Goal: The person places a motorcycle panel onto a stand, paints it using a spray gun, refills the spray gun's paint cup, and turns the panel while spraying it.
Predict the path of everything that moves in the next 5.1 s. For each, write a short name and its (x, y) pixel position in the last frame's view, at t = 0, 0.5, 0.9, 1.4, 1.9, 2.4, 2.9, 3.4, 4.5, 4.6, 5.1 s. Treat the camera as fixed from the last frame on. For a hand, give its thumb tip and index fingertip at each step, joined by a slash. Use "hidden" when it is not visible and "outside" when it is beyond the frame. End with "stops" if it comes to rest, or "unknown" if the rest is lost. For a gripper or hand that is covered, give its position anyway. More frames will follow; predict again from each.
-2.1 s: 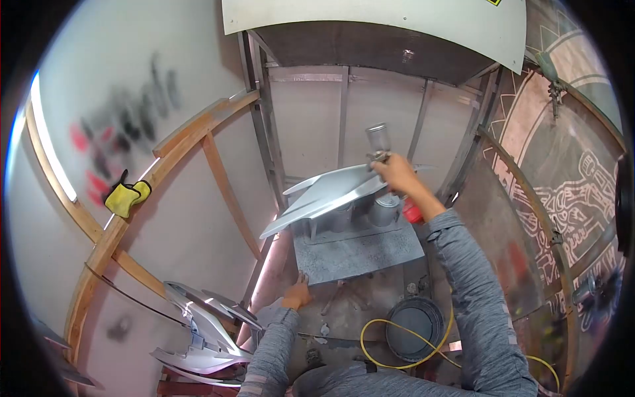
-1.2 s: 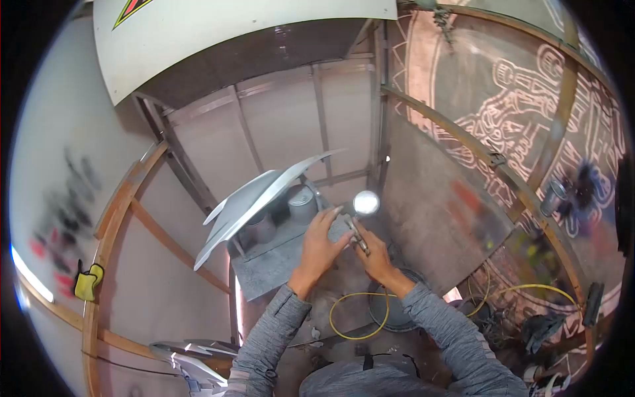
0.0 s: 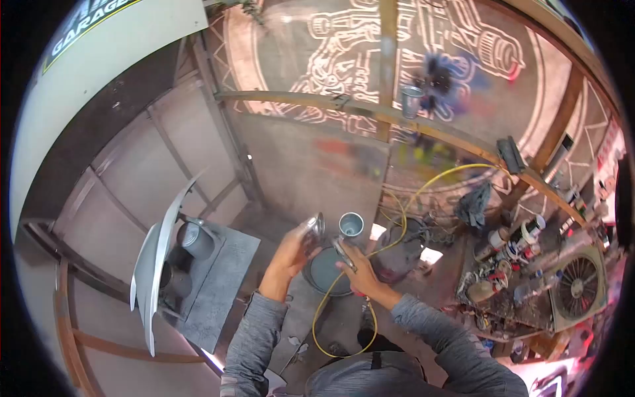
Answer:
metal spray gun with paint cup and hose: (344, 250) (421, 243) (457, 240) (416, 195) (384, 140) (378, 153) (365, 184) (358, 189) (354, 191) (355, 192) (358, 184)
round metal spray gun cup lid: (315, 228) (411, 242) (452, 238) (407, 195) (375, 138) (368, 154) (355, 186) (347, 191) (344, 194) (344, 194) (348, 186)
plastic mixing cup of silver paint: (411, 101) (411, 101) (411, 101) (411, 101) (410, 101) (398, 131) (384, 157) (372, 155) (355, 149) (356, 148) (363, 148)
left hand: (316, 221)/(323, 220) (418, 239)/(422, 242) (456, 234)/(458, 236) (410, 185)/(413, 191) (379, 128)/(382, 135) (371, 142)/(376, 149) (356, 176)/(361, 181) (348, 184)/(353, 188) (345, 186)/(351, 191) (345, 186)/(351, 190) (348, 178)/(353, 183)
right hand: (340, 265)/(341, 240) (408, 258)/(411, 244) (449, 262)/(450, 250) (451, 158)/(447, 156) (419, 84)/(420, 91) (409, 114)/(407, 115) (394, 138)/(389, 134) (381, 140)/(378, 139) (363, 141)/(359, 133) (363, 141)/(360, 132) (371, 137)/(368, 130)

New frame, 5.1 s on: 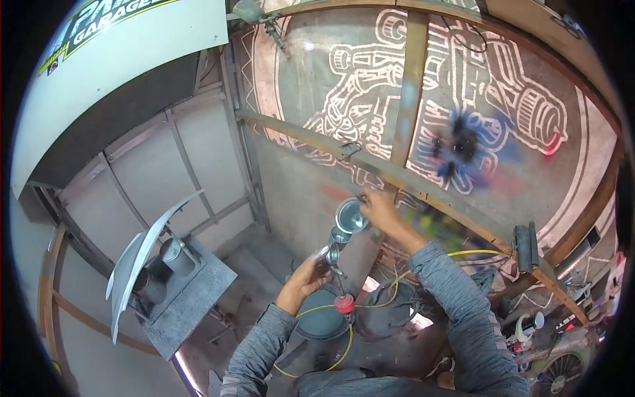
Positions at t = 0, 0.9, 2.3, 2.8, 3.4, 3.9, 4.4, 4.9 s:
metal spray gun with paint cup and hose: (334, 257) (366, 211) (243, 364) (194, 371) (160, 350) (151, 295) (163, 247) (145, 208)
round metal spray gun cup lid: (322, 256) (354, 209) (208, 357) (168, 349) (134, 326) (145, 262) (168, 210) (135, 177)
plastic mixing cup of silver paint: (352, 216) (417, 163) stops
left hand: (323, 249)/(331, 254) (356, 200)/(366, 208) (221, 367)/(197, 348) (176, 361)/(164, 336) (139, 329)/(128, 313) (181, 351)/(174, 342) (179, 353)/(174, 346) (174, 357)/(163, 344)
right hand: (361, 207)/(360, 197) (429, 153)/(432, 155) (258, 373)/(242, 359) (205, 382)/(193, 366) (160, 360)/(153, 345) (153, 310)/(149, 290) (163, 257)/(164, 239) (141, 213)/(141, 199)

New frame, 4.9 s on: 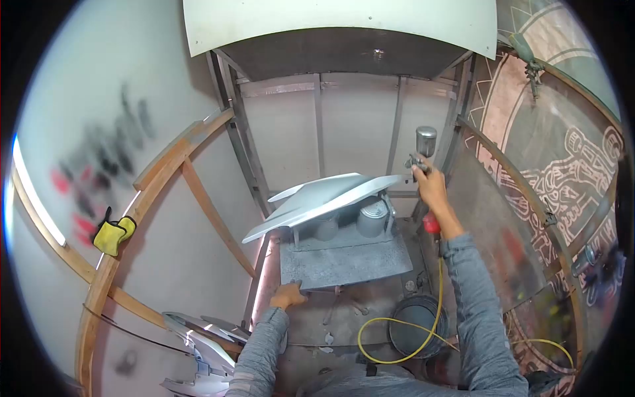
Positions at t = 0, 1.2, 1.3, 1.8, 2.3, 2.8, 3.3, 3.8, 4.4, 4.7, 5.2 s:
metal spray gun with paint cup and hose: (420, 165) (298, 210) (325, 199) (342, 212) (401, 186) (474, 192) (474, 194) (389, 198) (483, 200) (457, 210) (401, 221)
round metal spray gun cup lid: (427, 131) (292, 178) (318, 166) (336, 178) (404, 153) (483, 169) (484, 169) (390, 162) (491, 178) (466, 184) (406, 187)
silver motorcycle panel: (322, 198) (322, 198) (322, 198) (322, 198) (322, 198) (322, 198) (322, 198) (322, 198) (322, 198) (322, 198) (316, 215)
left hand: (305, 299)/(299, 280) (302, 313)/(298, 294) (303, 312)/(299, 292) (301, 310)/(298, 290) (295, 302)/(292, 282) (294, 289)/(285, 271) (297, 285)/(284, 271) (297, 298)/(286, 277) (294, 295)/(286, 273) (297, 298)/(291, 281) (327, 314)/(330, 299)
right hand: (416, 166)/(417, 153) (295, 223)/(298, 216) (319, 210)/(324, 206) (338, 226)/(337, 210) (398, 191)/(394, 181) (472, 195)/(470, 190) (471, 201)/(471, 199) (391, 210)/(386, 200) (478, 201)/(479, 199) (454, 212)/(455, 202) (395, 230)/(394, 215)

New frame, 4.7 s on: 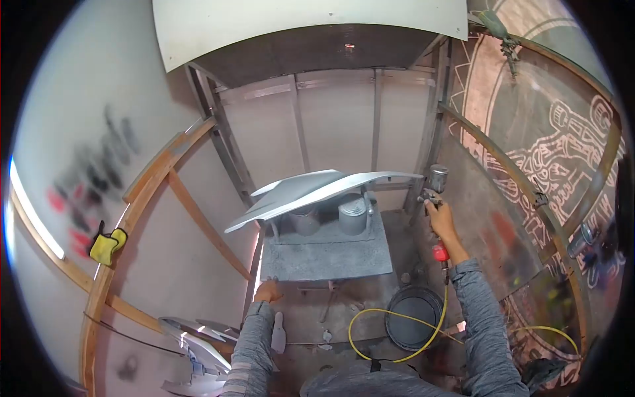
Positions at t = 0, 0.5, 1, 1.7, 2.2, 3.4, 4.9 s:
metal spray gun with paint cup and hose: (432, 197) (366, 212) (365, 218) (405, 182) (276, 212) (359, 228) (439, 215)
round metal spray gun cup lid: (440, 169) (369, 177) (368, 179) (411, 149) (267, 172) (365, 185) (451, 187)
silver motorcycle panel: (306, 192) (301, 211) (328, 214) (327, 199) (315, 201) stops
grey rotating painting stand: (325, 250) (323, 256) (313, 255) (318, 253) (317, 256) (320, 255) (327, 253)
left hand: (281, 295)/(276, 279) (310, 310)/(312, 295) (280, 303)/(282, 292) (272, 283)/(272, 261) (293, 309)/(294, 288) (280, 297)/(274, 277) (276, 293)/(269, 271)
right hand: (428, 200)/(430, 188) (361, 222)/(360, 207) (357, 227)/(357, 211) (397, 188)/(401, 179) (274, 222)/(276, 209) (353, 243)/(354, 223) (433, 219)/(432, 209)

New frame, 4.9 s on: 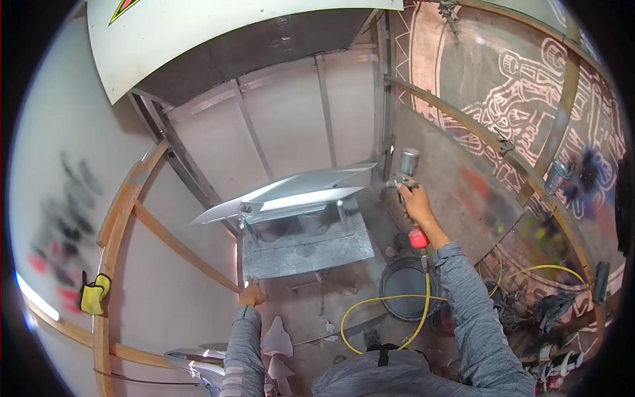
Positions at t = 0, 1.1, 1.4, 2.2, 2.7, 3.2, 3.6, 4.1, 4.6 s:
metal spray gun with paint cup and hose: (405, 182) (432, 225) (368, 212) (437, 252) (398, 244) (358, 245) (270, 257) (351, 147) (429, 159)
round metal spray gun cup lid: (411, 152) (441, 194) (372, 170) (444, 212) (401, 204) (350, 208) (248, 220) (351, 117) (439, 138)
silver motorcycle panel: (286, 197) (301, 198) (294, 199) (296, 211) (280, 215) (266, 211) (261, 200) (263, 195) (263, 195)
left hand: (266, 297)/(253, 278) (330, 312)/(326, 288) (324, 314)/(317, 292) (293, 310)/(279, 289) (303, 313)/(281, 293) (330, 313)/(311, 295) (303, 312)/(281, 294) (275, 301)/(258, 284) (266, 294)/(248, 276)
right hand: (400, 187)/(397, 178) (424, 228)/(427, 217) (364, 219)/(365, 206) (434, 259)/(431, 243) (395, 255)/(391, 235) (356, 255)/(350, 237) (277, 265)/(264, 249) (348, 152)/(347, 145) (422, 161)/(425, 157)

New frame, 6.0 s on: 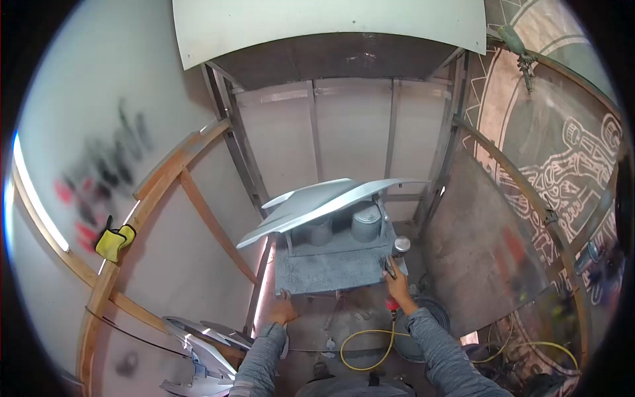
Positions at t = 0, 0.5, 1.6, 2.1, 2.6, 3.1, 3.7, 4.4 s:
metal spray gun with paint cup and hose: (392, 266) (401, 271) (395, 278) (388, 282) (388, 284) (396, 275) (401, 265) (403, 263)
round metal spray gun cup lid: (402, 243) (409, 249) (408, 256) (404, 263) (402, 263) (408, 254) (410, 242) (411, 239)
left hand: (301, 315)/(285, 290) (308, 313)/(289, 293) (297, 309)/(282, 287) (290, 306)/(277, 280) (290, 306)/(276, 280) (302, 316)/(285, 289) (311, 322)/(294, 296) (318, 323)/(296, 299)
right hand: (385, 272)/(391, 256) (394, 279)/(399, 261) (387, 284)/(392, 270) (382, 290)/(390, 276) (378, 292)/(386, 278) (388, 283)/(395, 267) (395, 273)/(398, 259) (397, 272)/(398, 258)

